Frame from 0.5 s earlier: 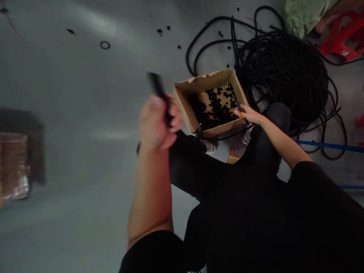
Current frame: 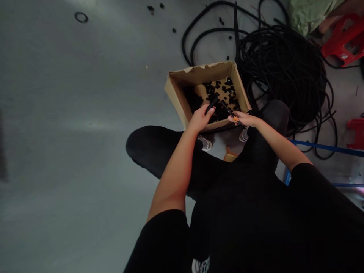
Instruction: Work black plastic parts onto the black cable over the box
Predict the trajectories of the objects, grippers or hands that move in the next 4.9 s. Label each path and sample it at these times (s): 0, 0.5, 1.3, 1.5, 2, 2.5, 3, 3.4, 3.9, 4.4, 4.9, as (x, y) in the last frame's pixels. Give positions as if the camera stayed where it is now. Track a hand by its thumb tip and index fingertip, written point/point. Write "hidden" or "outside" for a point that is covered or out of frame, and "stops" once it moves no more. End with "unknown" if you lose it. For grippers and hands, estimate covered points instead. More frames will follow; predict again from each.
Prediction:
black rubber cable: (210, 106) (213, 108) (213, 102) (213, 101) (216, 106) (210, 103) (204, 112) (203, 108) (209, 114) (211, 107) (207, 110)
orange and black scissors: (234, 117) (228, 114) (230, 112) (230, 113) (231, 115) (227, 111) (228, 115) (230, 111) (225, 114) (227, 113) (229, 114)
left hand: (214, 107)/(213, 110) (217, 107)/(219, 113) (215, 105)/(214, 105) (216, 107)/(217, 109) (218, 109)/(215, 115) (216, 99)/(211, 110) (215, 102)/(207, 116) (211, 100)/(209, 108) (221, 103)/(214, 111) (220, 104)/(209, 108) (215, 105)/(209, 104)

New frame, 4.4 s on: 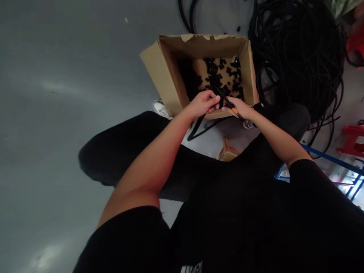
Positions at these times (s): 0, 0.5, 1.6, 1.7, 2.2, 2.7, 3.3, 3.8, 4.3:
black rubber cable: (215, 99) (210, 101) (216, 95) (218, 97) (216, 95) (220, 96) (212, 100) (217, 94) (218, 107)
orange and black scissors: (233, 108) (234, 109) (232, 107) (233, 109) (235, 106) (233, 107) (233, 110) (232, 107) (237, 100)
left hand: (227, 97)/(213, 100) (220, 96)/(212, 94) (226, 101)/(213, 98) (227, 101)/(214, 100) (221, 100)/(214, 93) (225, 99)/(216, 96) (222, 94)/(216, 89) (222, 93)/(211, 89) (225, 103)/(215, 96)
right hand: (217, 109)/(225, 107) (220, 111)/(225, 107) (217, 109)/(225, 109) (218, 110)/(226, 109) (222, 111)/(227, 109) (218, 108)/(227, 107) (219, 111)/(225, 109) (218, 110)/(227, 109) (219, 103)/(222, 99)

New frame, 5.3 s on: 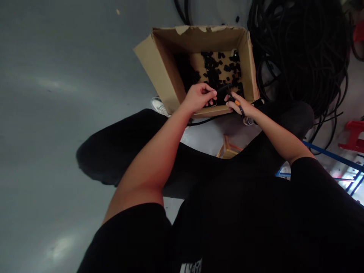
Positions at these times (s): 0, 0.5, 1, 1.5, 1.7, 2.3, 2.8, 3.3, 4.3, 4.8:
black rubber cable: (218, 90) (217, 91) (214, 89) (213, 99) (214, 99) (213, 95) (211, 101) (217, 94) stops
orange and black scissors: (235, 101) (234, 102) (234, 104) (231, 105) (232, 104) (232, 104) (230, 106) (231, 105) (232, 103) (234, 101)
right hand: (221, 103)/(225, 101) (219, 102)/(230, 105) (219, 109)/(226, 106) (219, 108)/(223, 106) (220, 107)/(225, 105) (217, 107)/(226, 106) (221, 112)/(223, 108) (218, 105)/(227, 106) stops

